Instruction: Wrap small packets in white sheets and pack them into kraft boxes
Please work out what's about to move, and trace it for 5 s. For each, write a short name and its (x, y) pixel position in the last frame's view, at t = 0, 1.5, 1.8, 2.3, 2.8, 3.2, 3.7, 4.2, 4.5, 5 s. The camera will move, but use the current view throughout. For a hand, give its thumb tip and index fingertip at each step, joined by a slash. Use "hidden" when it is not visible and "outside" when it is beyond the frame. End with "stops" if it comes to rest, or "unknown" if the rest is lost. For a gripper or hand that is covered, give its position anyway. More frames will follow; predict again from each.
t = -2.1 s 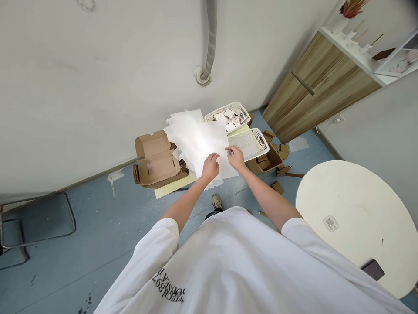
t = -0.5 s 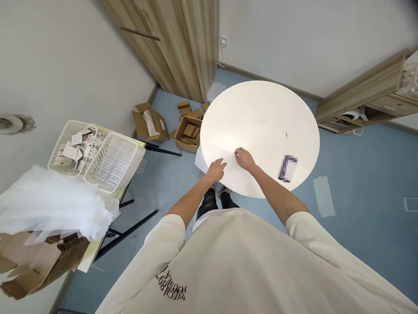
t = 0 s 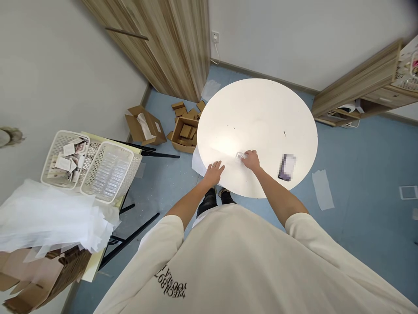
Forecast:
white wrapping sheet: (217, 160) (222, 156) (222, 154) (223, 152) (234, 151) (235, 146) (233, 146) (235, 146) (235, 144) (236, 142)
left hand: (219, 176)/(226, 167) (233, 166)/(236, 153) (233, 166)/(236, 153) (229, 164)/(231, 153) (226, 159)/(232, 145) (226, 162)/(231, 152) (226, 174)/(229, 172) (226, 164)/(227, 164) (224, 158)/(227, 155) (229, 163)/(237, 157)
right hand: (242, 159)/(245, 155) (248, 157)/(244, 153) (250, 161)/(245, 154) (251, 165)/(247, 156) (249, 171)/(246, 164) (246, 175)/(243, 171) (245, 175)/(243, 172) (245, 170)/(243, 168) (245, 159)/(244, 160) (246, 156)/(245, 150)

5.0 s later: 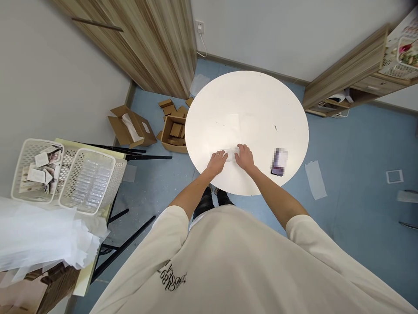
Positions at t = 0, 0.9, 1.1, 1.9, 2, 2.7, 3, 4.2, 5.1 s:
white wrapping sheet: (226, 140) (226, 141) (226, 142) (225, 146) (226, 148) (229, 152) (225, 151) (220, 148) (225, 148)
left hand: (220, 163)/(228, 156) (223, 159)/(225, 154) (223, 156)/(224, 154) (220, 163)/(224, 153) (221, 165)/(227, 157) (225, 170)/(233, 162) (223, 171)/(231, 160) (214, 161)/(208, 157) (223, 163)/(223, 160)
right hand: (237, 154)/(236, 148) (231, 158)/(228, 154) (231, 156)/(228, 154) (232, 158)/(231, 153) (235, 159)/(235, 154) (238, 162)/(240, 162) (236, 162)/(237, 160) (226, 163)/(225, 157) (229, 161)/(226, 156)

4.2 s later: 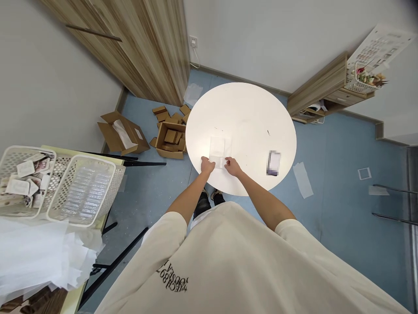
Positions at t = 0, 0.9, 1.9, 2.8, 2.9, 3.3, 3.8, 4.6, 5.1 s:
white wrapping sheet: (219, 152) (224, 152) (226, 153) (227, 152) (227, 153) (228, 154) (228, 157) (220, 153) (211, 126)
left hand: (214, 164)/(209, 160) (223, 165)/(223, 163) (219, 180)/(228, 169) (221, 166)/(226, 159) (222, 164)/(226, 159) (223, 160)/(222, 158) (221, 165)/(225, 159) (215, 171)/(223, 162) (211, 145)/(211, 132)
right hand: (226, 165)/(225, 160) (229, 163)/(225, 159) (230, 173)/(225, 161) (230, 168)/(226, 161) (230, 166)/(227, 162) (232, 158)/(228, 157) (232, 161)/(235, 156) (227, 155)/(226, 152) (216, 123)/(215, 121)

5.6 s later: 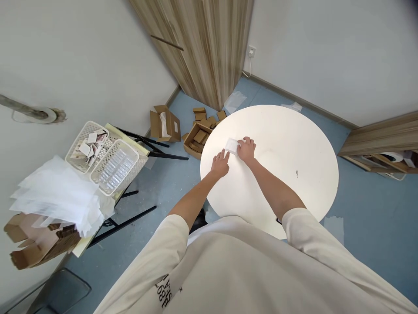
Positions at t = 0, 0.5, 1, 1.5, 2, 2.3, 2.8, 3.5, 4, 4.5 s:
small clear plastic case: hidden hidden hidden hidden hidden hidden (120, 163) (167, 171) (228, 190) (238, 187)
left hand: (226, 165)/(228, 153) (193, 179)/(196, 166) (150, 188)/(153, 175) (123, 187)/(124, 175) (120, 174)/(123, 164) (120, 173)/(125, 163) (116, 169)/(120, 160) (169, 180)/(168, 168) (225, 198)/(226, 186) (231, 195)/(235, 185)
right hand: (239, 146)/(237, 143) (218, 166)/(217, 161) (168, 175)/(168, 172) (132, 169)/(132, 168) (127, 163)/(128, 162) (129, 164)/(129, 161) (123, 159)/(123, 156) (170, 171)/(173, 167) (236, 191)/(234, 187) (242, 192)/(243, 183)

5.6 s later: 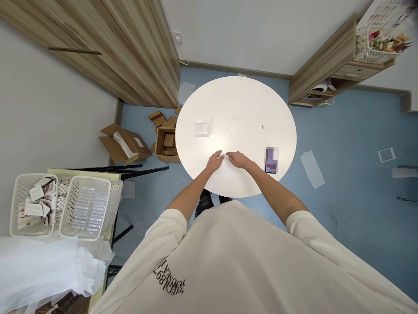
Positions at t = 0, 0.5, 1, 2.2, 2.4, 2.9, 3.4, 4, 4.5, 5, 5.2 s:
small white card of press-on nails: hidden hidden hidden hidden hidden hidden (27, 216) (7, 212) (62, 168) (175, 152) (205, 153)
left hand: (223, 156)/(222, 151) (224, 162)/(218, 150) (221, 167)/(218, 153) (118, 189)/(116, 180) (85, 201)/(82, 193) (42, 221)/(34, 215) (38, 220)/(29, 219) (23, 218)/(11, 216) (69, 178)/(58, 169) unknown
right hand: (228, 158)/(225, 157) (230, 158)/(227, 156) (231, 150)/(231, 144) (127, 176)/(125, 176) (92, 189)/(91, 189) (41, 205)/(42, 206) (37, 210)/(34, 211) (13, 209)/(12, 205) (62, 166)/(64, 161) (181, 150)/(181, 150) (212, 151)/(210, 153)

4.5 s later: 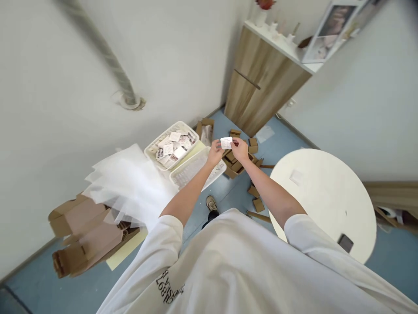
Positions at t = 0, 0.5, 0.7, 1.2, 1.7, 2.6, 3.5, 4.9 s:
small white card of press-on nails: (226, 142) (297, 186) (313, 203) (309, 218) (305, 216) (305, 216) (305, 217) (303, 213)
right hand: (232, 143)/(230, 140) (306, 189)/(300, 187) (324, 206)/(316, 205) (313, 224)/(311, 219) (310, 224)/(306, 219) (319, 216)/(315, 210) (323, 225)/(312, 219) (304, 233)/(301, 220)

